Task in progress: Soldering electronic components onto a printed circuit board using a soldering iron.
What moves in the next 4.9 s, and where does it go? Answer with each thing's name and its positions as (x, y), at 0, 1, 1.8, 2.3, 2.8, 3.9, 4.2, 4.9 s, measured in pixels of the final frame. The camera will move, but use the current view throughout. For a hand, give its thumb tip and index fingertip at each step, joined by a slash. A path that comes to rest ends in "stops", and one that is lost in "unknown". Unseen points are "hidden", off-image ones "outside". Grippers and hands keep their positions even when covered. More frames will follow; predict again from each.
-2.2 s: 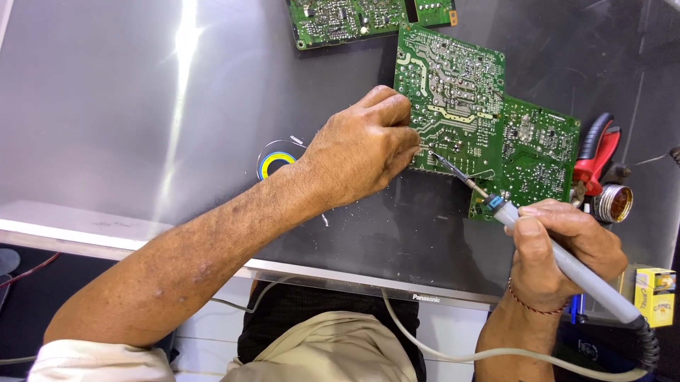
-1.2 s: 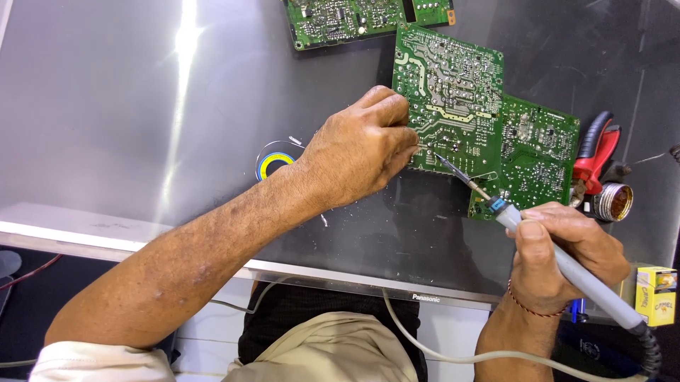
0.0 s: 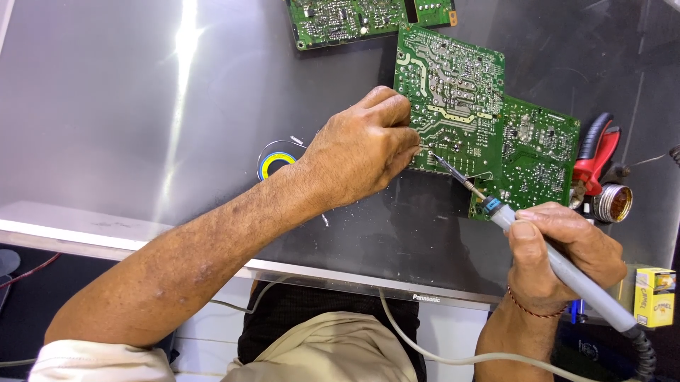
gray soldering iron: (540, 246) (540, 245) (554, 245) (581, 189) (555, 198) (544, 178) (541, 177) (535, 179)
thin silver solder wire: (424, 147) (423, 147) (427, 146) (426, 133) (419, 121) (403, 128) stops
left hand: (418, 149)/(405, 148) (419, 148)/(404, 151) (417, 146)/(413, 146) (420, 132)/(410, 125) (408, 119)/(401, 123) (391, 125)/(388, 131) (389, 119)/(388, 120) (391, 123)/(387, 120)
right hand: (524, 219)/(532, 219) (525, 217)/(532, 217) (539, 219)/(547, 220) (595, 177)/(594, 182) (551, 182)/(553, 179) (540, 161)/(541, 165) (536, 163)/(538, 163) (526, 164)/(530, 163)

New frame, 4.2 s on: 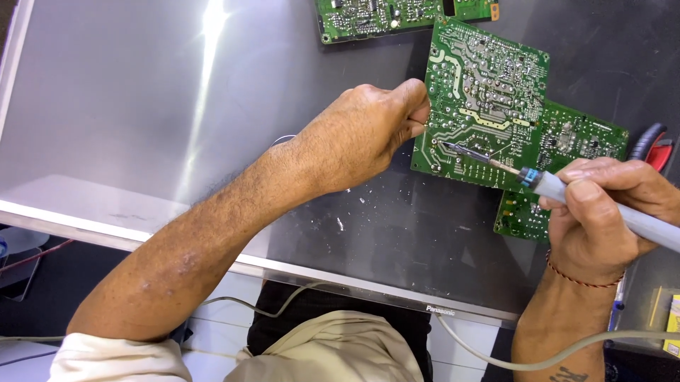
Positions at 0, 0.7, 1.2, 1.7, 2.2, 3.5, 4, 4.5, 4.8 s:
gray soldering iron: (580, 195) (573, 197) (572, 198) (569, 207) stops
left hand: (414, 123)/(413, 124) (416, 127)/(412, 123) (417, 129)/(413, 125) (416, 128)/(412, 128) (416, 130)/(416, 128) (391, 131)/(411, 126) (403, 134)/(412, 127) (409, 132)/(414, 129) (413, 130)/(413, 128)
right hand: (576, 180)/(579, 179) (564, 180)/(569, 178) (564, 182)/(567, 179) (557, 190)/(566, 184) (555, 186)/(564, 187) (557, 181)/(570, 187) (561, 183)/(571, 186) (554, 184)/(563, 187) (556, 184)/(571, 187)

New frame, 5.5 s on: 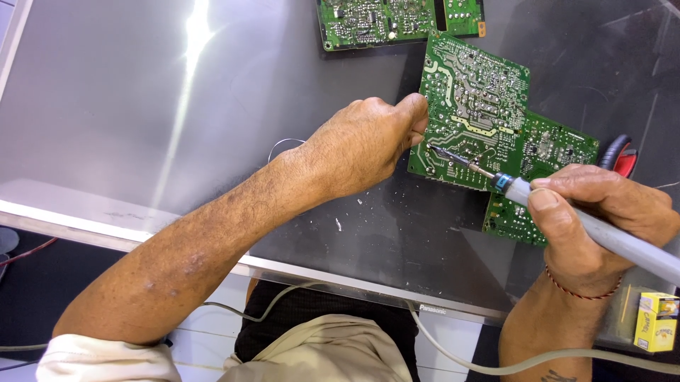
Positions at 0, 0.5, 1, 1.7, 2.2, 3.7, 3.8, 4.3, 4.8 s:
gray soldering iron: (555, 209) (556, 210) (555, 211) (622, 193) (615, 184) (604, 186) stops
square green circuit board with pale traces: (470, 112) (470, 112) (470, 112) (470, 112) (470, 112) (447, 117) (441, 119) (409, 169) (454, 191)
thin silver solder wire: (422, 136) (422, 135) (421, 133) (423, 90) (415, 112) (391, 69) (385, 67) (380, 90) (396, 94)
left hand: (410, 135)/(411, 131) (409, 136)/(412, 132) (410, 136)/(414, 129) (450, 121)/(430, 90) (437, 104)/(404, 123) (401, 82)/(403, 91) (396, 82)/(401, 92) (390, 108)/(399, 111) (425, 100)/(398, 109)
right hand: (539, 184)/(548, 185) (541, 185)/(549, 186) (541, 185)/(549, 184) (645, 200)/(629, 181) (619, 210)/(621, 163) (605, 186)/(598, 150) (602, 186)/(600, 150) (609, 182)/(599, 149) (610, 184)/(605, 149)

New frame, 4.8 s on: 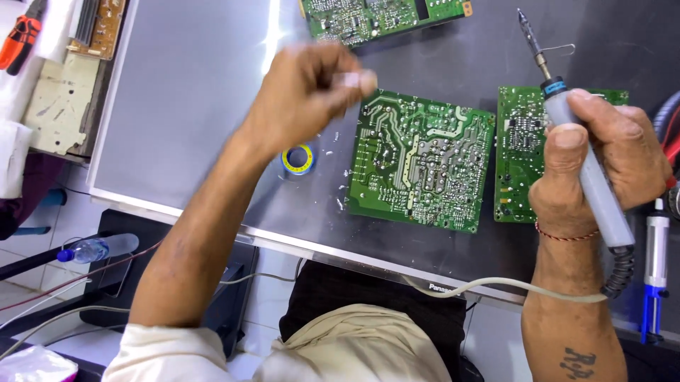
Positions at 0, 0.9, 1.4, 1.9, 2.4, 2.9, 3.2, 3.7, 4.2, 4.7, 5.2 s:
gray soldering iron: (572, 131) (565, 134) (569, 136) (599, 154) (573, 144) (566, 143) (563, 154) (557, 140) (542, 151) (523, 155) (524, 155)
square green circuit board with pale traces: (421, 160) (414, 139) (414, 132) (420, 112) (425, 107) (425, 103) (423, 104) (419, 102) stops
thin silver solder wire: (350, 80) (325, 137) (330, 122) (351, 64) (367, 39) (375, 43) (378, 60) (377, 61) (376, 77) (375, 94) (380, 92)
left hand: (376, 81)/(355, 92) (339, 172)/(345, 122) (351, 135)/(348, 101) (353, 69)/(372, 60) (370, 45)/(381, 50) (369, 56)/(382, 53) (379, 58)/(378, 52) (387, 66)/(378, 41) (323, 72)/(356, 77) (355, 94)/(358, 106) (358, 90)/(364, 104)
right hand: (568, 130)/(576, 98) (558, 128)/(572, 95) (564, 126)/(569, 103) (622, 127)/(589, 132) (576, 125)/(564, 123) (538, 141)/(550, 122) (562, 125)/(560, 146) (549, 115)/(555, 131) (538, 124)/(540, 140) (515, 129)/(521, 143) (513, 131)/(522, 145)

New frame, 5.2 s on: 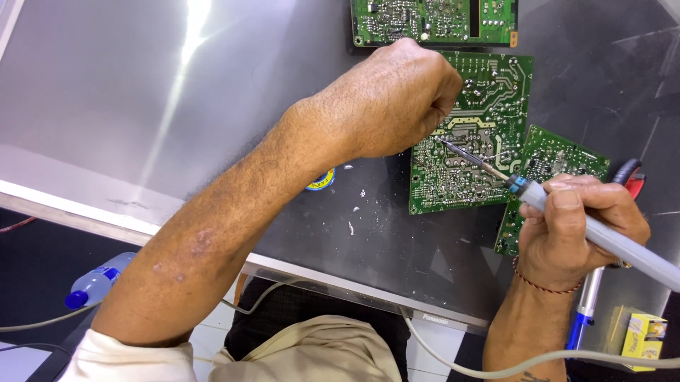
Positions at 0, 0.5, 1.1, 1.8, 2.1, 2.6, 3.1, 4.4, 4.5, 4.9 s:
left hand: (410, 103)/(417, 123) (406, 103)/(424, 120) (413, 109)/(421, 114) (417, 114)/(421, 117) (415, 117)/(423, 120) (420, 119)/(422, 118) (425, 121)/(421, 116) (425, 121)/(420, 116) (420, 118)/(416, 115) (416, 115)/(415, 116)

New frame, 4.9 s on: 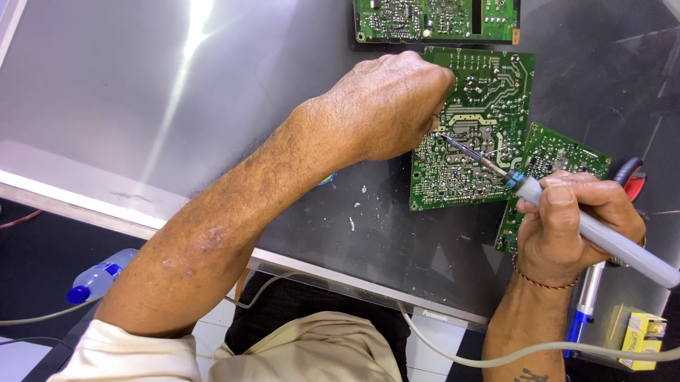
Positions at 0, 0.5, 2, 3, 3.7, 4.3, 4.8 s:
gray soldering iron: (562, 209) (562, 210) (561, 211) (557, 215) (548, 216) stops
left hand: (417, 112)/(416, 113) (425, 115)/(419, 111) (414, 113)/(416, 123) (412, 120)/(402, 127) (412, 123)/(419, 123) stops

